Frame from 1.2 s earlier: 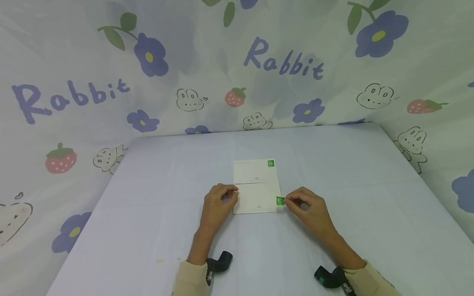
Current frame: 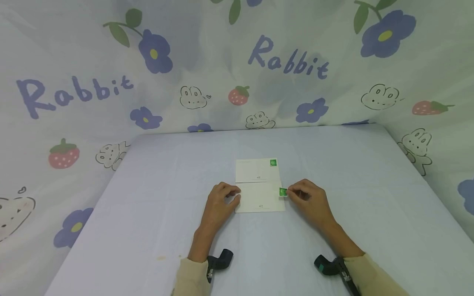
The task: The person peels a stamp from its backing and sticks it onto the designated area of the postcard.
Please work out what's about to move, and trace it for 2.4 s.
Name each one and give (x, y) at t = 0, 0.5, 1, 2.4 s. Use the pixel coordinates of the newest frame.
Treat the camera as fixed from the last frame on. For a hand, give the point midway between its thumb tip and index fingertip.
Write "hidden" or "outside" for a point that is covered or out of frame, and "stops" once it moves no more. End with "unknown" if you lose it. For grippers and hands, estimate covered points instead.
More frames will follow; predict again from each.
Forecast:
right hand: (280, 194) (277, 189) (275, 188) (269, 194)

